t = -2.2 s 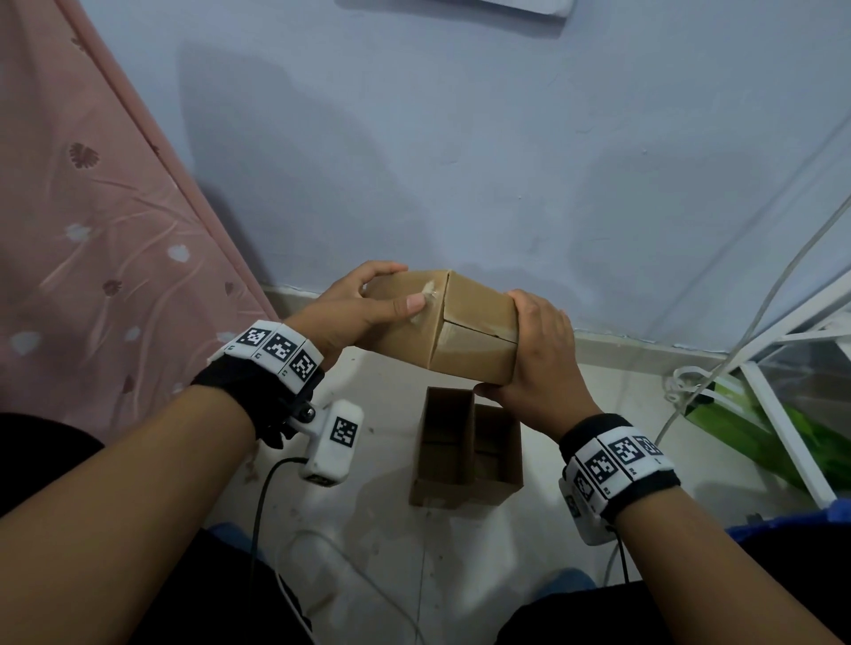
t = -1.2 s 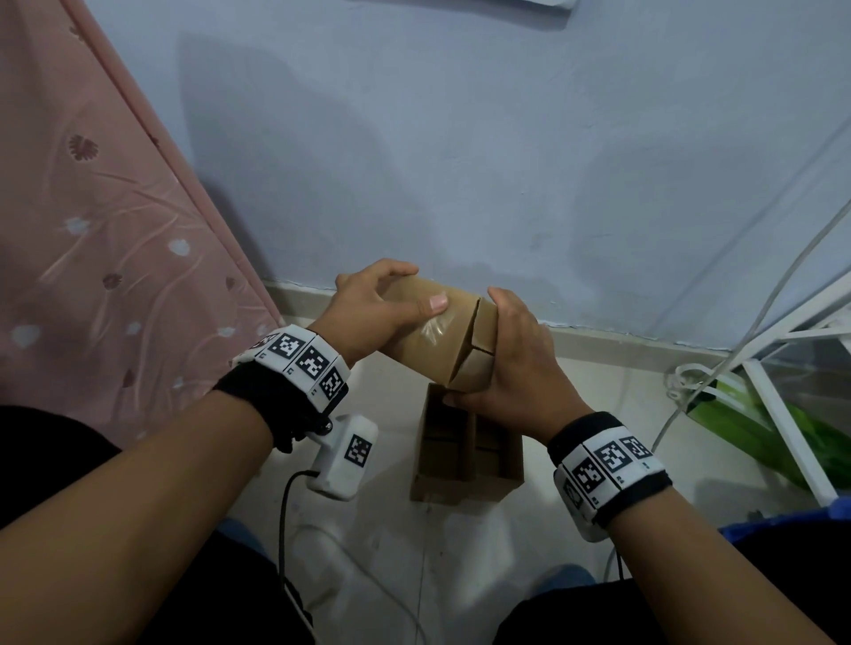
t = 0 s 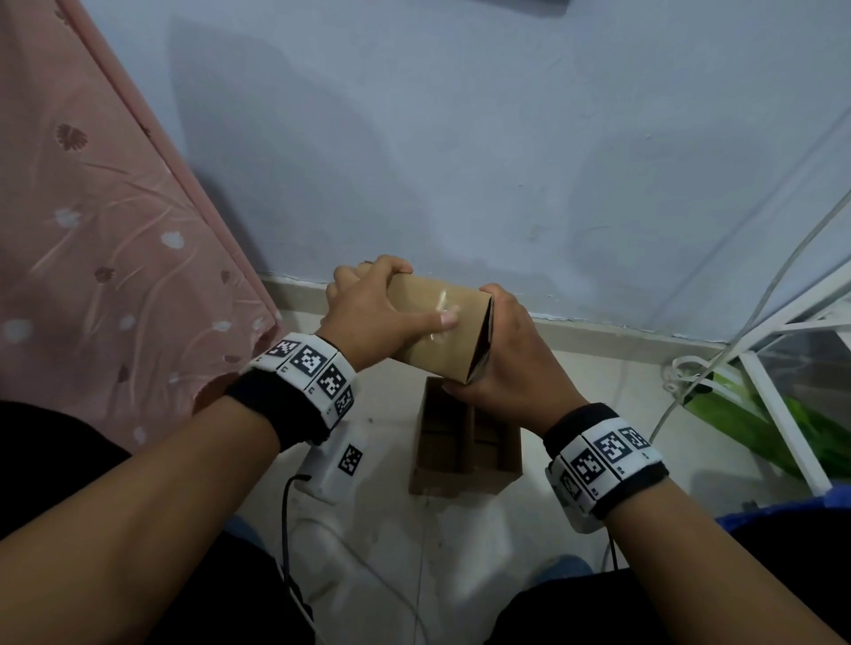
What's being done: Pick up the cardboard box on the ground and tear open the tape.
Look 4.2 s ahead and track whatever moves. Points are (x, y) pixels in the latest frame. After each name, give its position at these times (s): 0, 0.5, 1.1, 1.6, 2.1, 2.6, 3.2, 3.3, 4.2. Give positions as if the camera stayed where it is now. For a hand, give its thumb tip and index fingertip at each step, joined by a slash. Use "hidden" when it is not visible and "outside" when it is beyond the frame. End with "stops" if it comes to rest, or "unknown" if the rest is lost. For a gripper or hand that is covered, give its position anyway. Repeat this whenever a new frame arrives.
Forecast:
strip of clear tape: (440, 311) (437, 311) (424, 305) (422, 303) (414, 315) (402, 301) (429, 293) stops
left hand: (456, 316)/(416, 273) (450, 312)/(408, 246) (421, 304)/(408, 258) (425, 303)/(413, 273) (433, 291)/(418, 276) (402, 289)/(421, 281) (413, 294)/(440, 292) (411, 293)/(441, 285) (428, 298)/(436, 285)
right hand: (444, 382)/(478, 295) (456, 380)/(474, 299) (466, 379)/(480, 301) (468, 376)/(480, 305) (467, 377)/(479, 307) (468, 377)/(476, 310) (470, 379)/(481, 305) (470, 379)/(481, 308) (468, 386)/(479, 307)

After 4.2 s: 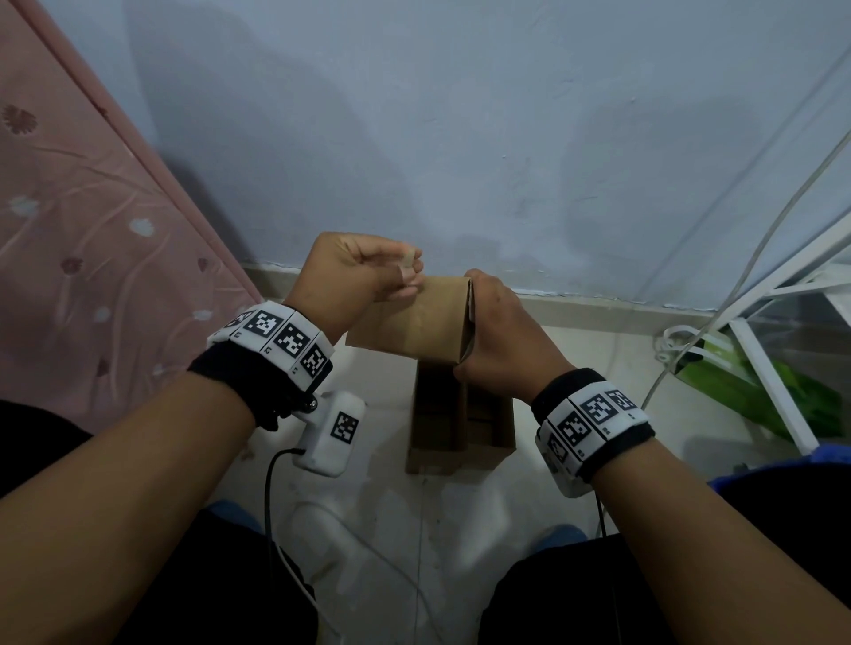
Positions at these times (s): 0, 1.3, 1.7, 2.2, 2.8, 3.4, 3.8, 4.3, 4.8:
brown cardboard box with flaps: (415, 319) (414, 320) (411, 322) (412, 325) (412, 327) (417, 326) (462, 297) (464, 296) (444, 303)
strip of clear tape: (407, 271) (408, 270) (406, 250) (401, 298) (405, 271) (414, 263) (412, 286) (368, 470) (368, 470)
left hand: (408, 275)/(415, 261) (406, 257)/(411, 261) (404, 244)/(410, 234) (402, 287)/(415, 245) (417, 271)/(419, 276) (419, 267)/(417, 239) (397, 253)/(401, 222) (408, 249)/(381, 308) (421, 282)/(408, 282)
right hand: (455, 363)/(462, 283) (454, 362)/(459, 291) (453, 367)/(456, 291) (452, 367)/(456, 289) (451, 369)/(456, 289) (456, 366)/(461, 291) (491, 341)/(508, 277) (488, 340)/(514, 274) (463, 350)/(490, 277)

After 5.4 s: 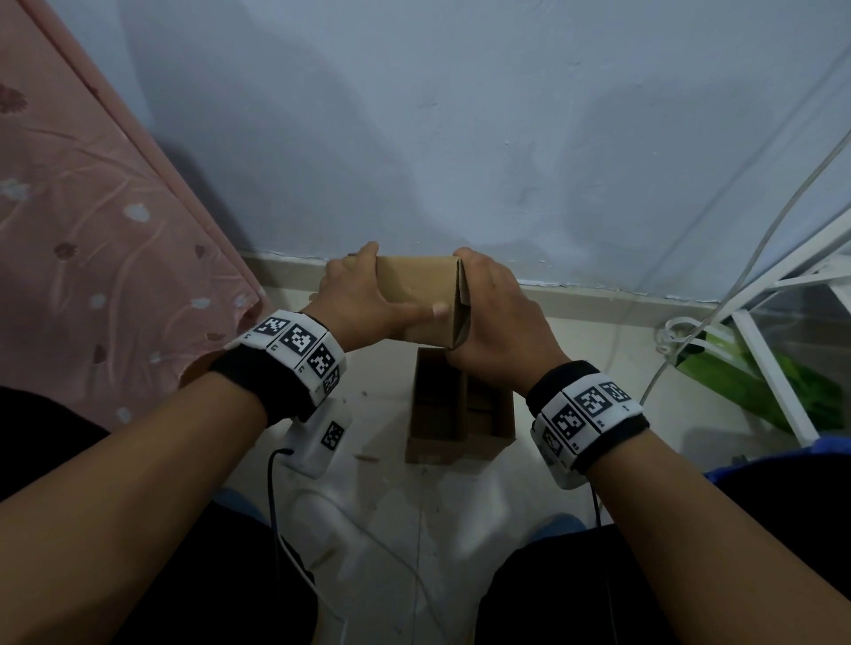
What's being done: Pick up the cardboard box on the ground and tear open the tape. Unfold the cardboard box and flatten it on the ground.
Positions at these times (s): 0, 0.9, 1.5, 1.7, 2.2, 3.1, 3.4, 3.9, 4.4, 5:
brown cardboard box with flaps: (419, 295) (451, 269) (420, 265) (406, 252) (441, 237) (463, 274) (452, 272) (428, 264) (457, 253) (438, 256)
left hand: (442, 306)/(372, 249) (416, 279)/(387, 256) (398, 261)/(376, 264) (366, 240)/(351, 250) (395, 273)/(388, 249) (429, 283)/(421, 267) (411, 244)/(400, 218) (369, 193)/(366, 192) (414, 244)/(353, 182) (393, 233)/(372, 229)
right hand: (445, 338)/(456, 256) (540, 248)/(495, 264) (479, 300)/(480, 270) (452, 317)/(468, 237) (489, 259)/(486, 257) (513, 258)/(528, 239) (507, 240)/(527, 238) (494, 237)/(503, 224) (505, 244)/(518, 222) (503, 278)/(502, 266)

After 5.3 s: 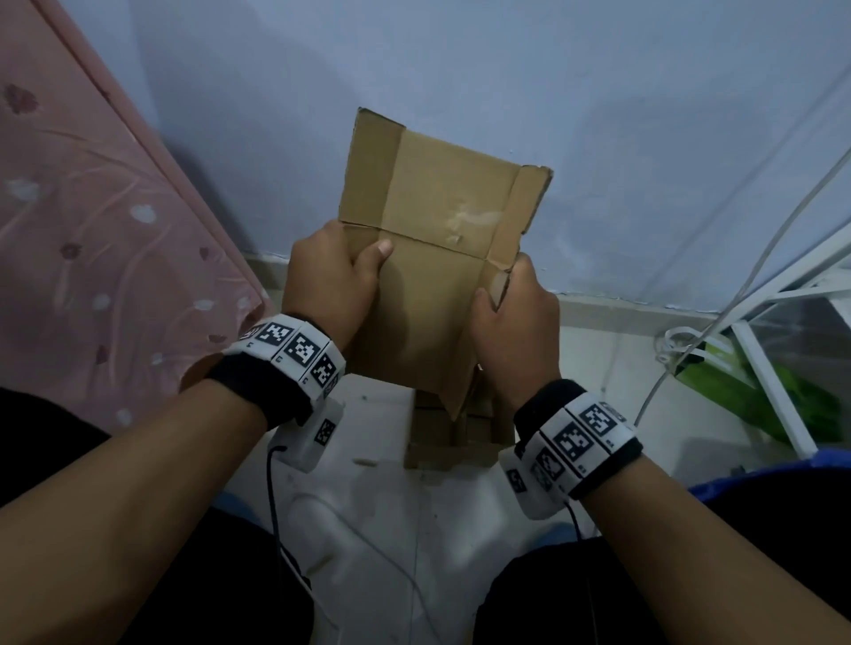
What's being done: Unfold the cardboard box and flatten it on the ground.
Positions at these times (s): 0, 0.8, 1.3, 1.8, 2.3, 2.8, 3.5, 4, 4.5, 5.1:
brown cardboard box with flaps: (432, 259) (448, 277) (454, 269) (458, 242) (444, 239) (428, 308) (377, 381) (367, 386) (381, 392) (413, 390)
tall open cardboard box: (431, 431) (431, 431) (431, 431) (431, 431) (431, 431) (431, 431) (431, 431) (431, 431) (433, 351) (473, 372)
small open cardboard box: (485, 427) (485, 427) (485, 427) (485, 427) (485, 427) (485, 427) (485, 427) (485, 427) (511, 394) (587, 429)
left hand: (384, 235)/(361, 248) (353, 182)/(385, 243) (366, 178)/(402, 240) (370, 216)/(378, 201) (348, 227)/(386, 217) (371, 324)/(376, 312) (345, 389)/(332, 388) (334, 394)/(314, 385) (353, 400)/(335, 391) (384, 417)/(366, 387)
right hand: (488, 288)/(493, 280) (562, 212)/(516, 267) (565, 210)/(510, 256) (516, 260)/(520, 236) (518, 246)/(514, 226) (476, 326)/(481, 299) (409, 406)/(415, 383) (398, 417)/(404, 389) (413, 419)/(421, 404) (440, 416)/(459, 390)

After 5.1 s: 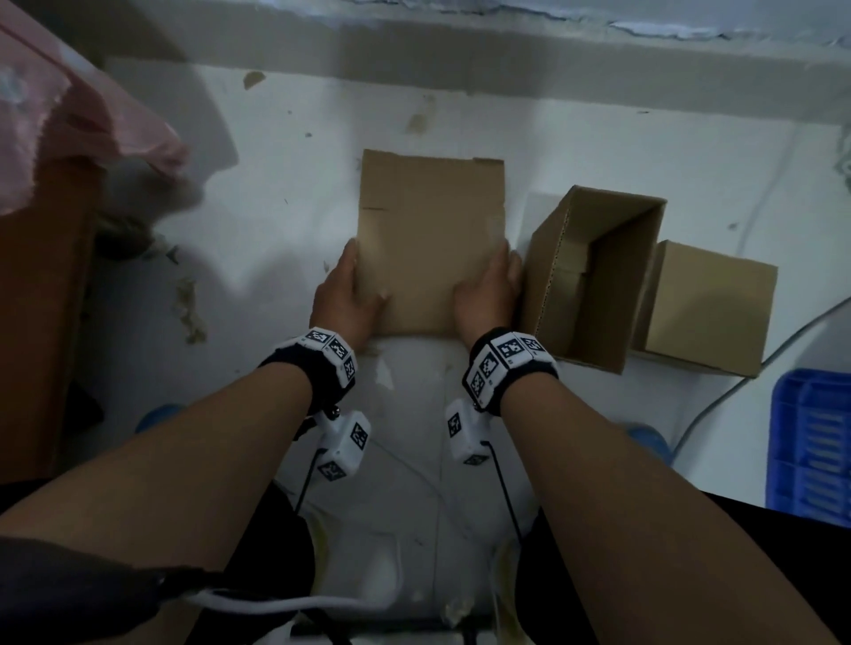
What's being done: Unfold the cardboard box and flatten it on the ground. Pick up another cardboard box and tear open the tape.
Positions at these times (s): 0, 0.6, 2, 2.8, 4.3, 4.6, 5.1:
brown cardboard box with flaps: (431, 245) (427, 249) (428, 267) stops
strip of clear tape: (372, 350) (372, 350) (414, 248) hidden hidden hidden hidden
tall open cardboard box: (590, 278) (579, 274) (579, 274) (579, 274) outside hidden hidden
left hand: (387, 291)/(355, 242) (361, 381)/(351, 359) (392, 241)/(396, 226) (531, 306)/(555, 306) outside unknown
right hand: (474, 286)/(504, 242) (445, 321)/(448, 278) (407, 273)/(448, 283) (492, 477)/(482, 450) unknown

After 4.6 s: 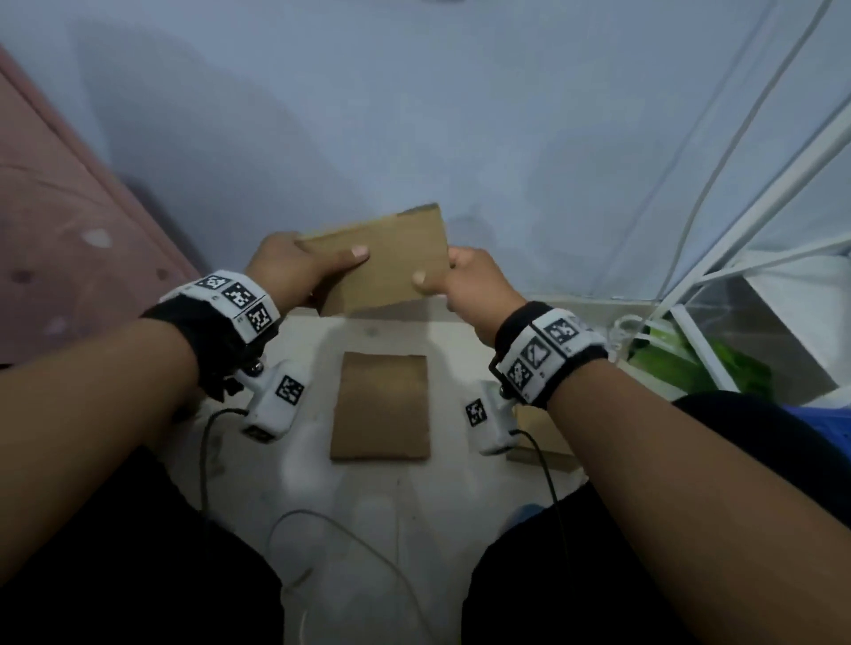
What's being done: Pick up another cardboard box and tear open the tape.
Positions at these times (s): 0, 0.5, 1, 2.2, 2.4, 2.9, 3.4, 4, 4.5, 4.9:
tall open cardboard box: (378, 259) (356, 265) (371, 272) (371, 263) (367, 263) (374, 264) (383, 273) (379, 275) (384, 272) (386, 275)
left hand: (369, 246)/(338, 255) (346, 252)/(290, 215) (348, 254)/(300, 213) (358, 236)/(303, 214) (349, 234)/(301, 213) (335, 232)/(312, 209) (374, 283)/(310, 220) (366, 283)/(298, 213) (360, 283)/(300, 207) (363, 287)/(304, 213)
right hand: (414, 275)/(411, 270) (367, 299)/(370, 282) (383, 305)/(384, 292) (382, 288)/(387, 279) (381, 287)/(388, 279) (396, 288)/(400, 275) (398, 294)/(400, 281) (391, 296)/(396, 288) stops

